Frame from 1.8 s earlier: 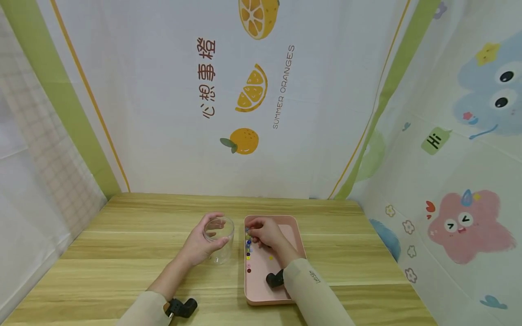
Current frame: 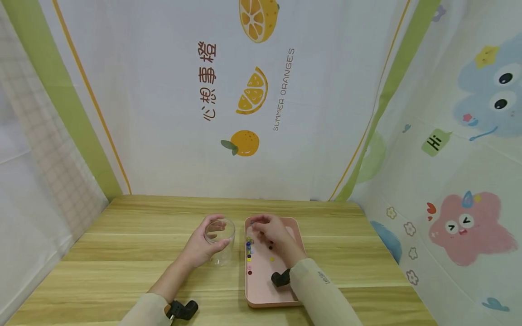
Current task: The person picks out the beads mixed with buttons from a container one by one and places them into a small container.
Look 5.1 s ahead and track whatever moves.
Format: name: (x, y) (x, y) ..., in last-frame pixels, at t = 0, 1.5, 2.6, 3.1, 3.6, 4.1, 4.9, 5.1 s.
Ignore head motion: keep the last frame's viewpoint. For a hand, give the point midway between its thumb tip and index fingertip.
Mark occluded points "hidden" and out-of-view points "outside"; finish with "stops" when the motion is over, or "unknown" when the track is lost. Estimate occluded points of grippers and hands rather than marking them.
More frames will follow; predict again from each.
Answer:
light blue bead: (250, 228) (261, 215) (255, 214) (244, 213) (232, 216) (223, 220) hidden hidden
right hand: (247, 223) (256, 215) (250, 215) (239, 215) (226, 217) (219, 219) (239, 211) (245, 213)

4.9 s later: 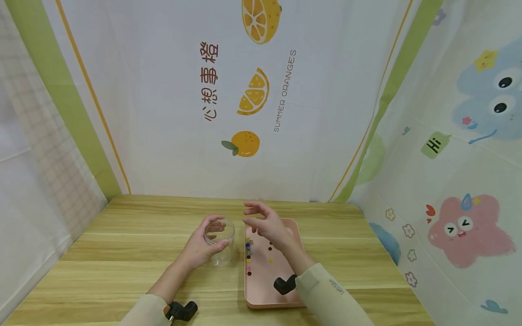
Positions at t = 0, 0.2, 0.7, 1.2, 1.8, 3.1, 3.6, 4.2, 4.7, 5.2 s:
pale translucent bead: (251, 242) (251, 242) (251, 242) (251, 242) (251, 242) (251, 242) (251, 241) (251, 240) (252, 236) (260, 229)
right hand: (239, 212) (245, 213) (257, 216) (261, 221) (254, 230) (247, 243) (246, 243) (247, 242) (247, 235) (254, 228)

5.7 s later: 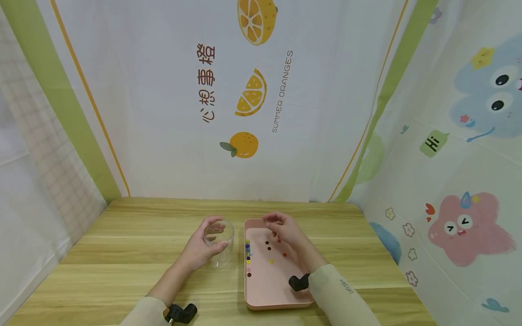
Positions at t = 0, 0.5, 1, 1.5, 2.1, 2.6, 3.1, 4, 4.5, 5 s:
pale translucent bead: (266, 223) (267, 216) (263, 211) (254, 207) (241, 209) (229, 216) (222, 224) hidden hidden hidden
right hand: (260, 222) (261, 215) (257, 209) (248, 206) (234, 210) (223, 217) (219, 222) (246, 214) (258, 215) (261, 216)

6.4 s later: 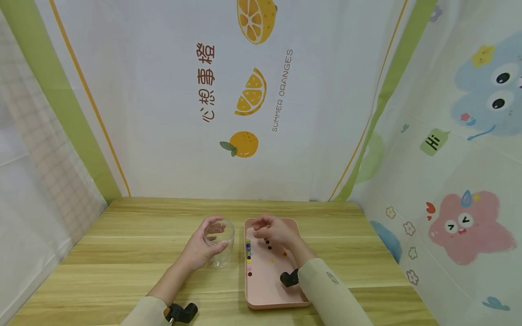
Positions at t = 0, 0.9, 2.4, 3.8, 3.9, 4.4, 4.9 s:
olive yellow bead: (248, 241) (248, 241) (248, 239) (255, 228) (255, 226) (259, 218) (259, 208)
right hand: (249, 230) (244, 241) (244, 242) (251, 228) (252, 227) (254, 219) (254, 210)

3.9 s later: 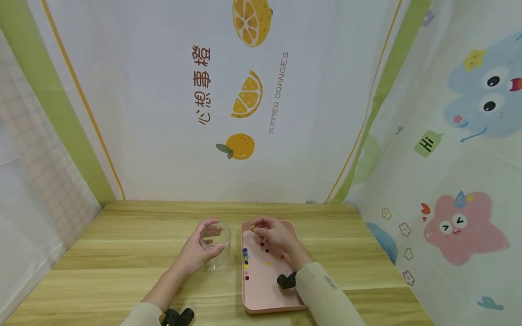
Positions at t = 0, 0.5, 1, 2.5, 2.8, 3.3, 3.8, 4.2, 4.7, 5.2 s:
olive yellow bead: (252, 228) (256, 220) (256, 210) (227, 218) (223, 221) (219, 226) (219, 226) hidden hidden hidden
right hand: (248, 229) (251, 221) (251, 212) (221, 218) (218, 221) (214, 227) (214, 226) (225, 221) (241, 222) (250, 226)

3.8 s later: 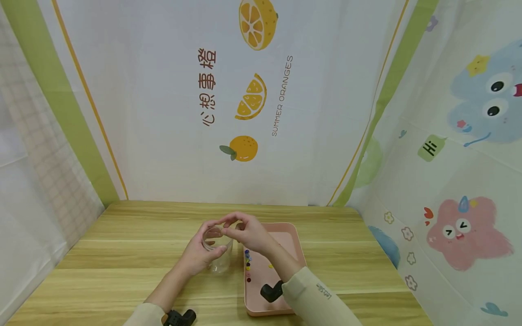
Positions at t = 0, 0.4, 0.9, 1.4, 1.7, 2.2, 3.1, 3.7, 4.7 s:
right hand: (217, 227) (228, 222) (244, 223) (252, 227) (254, 229) (254, 231) (247, 245) stops

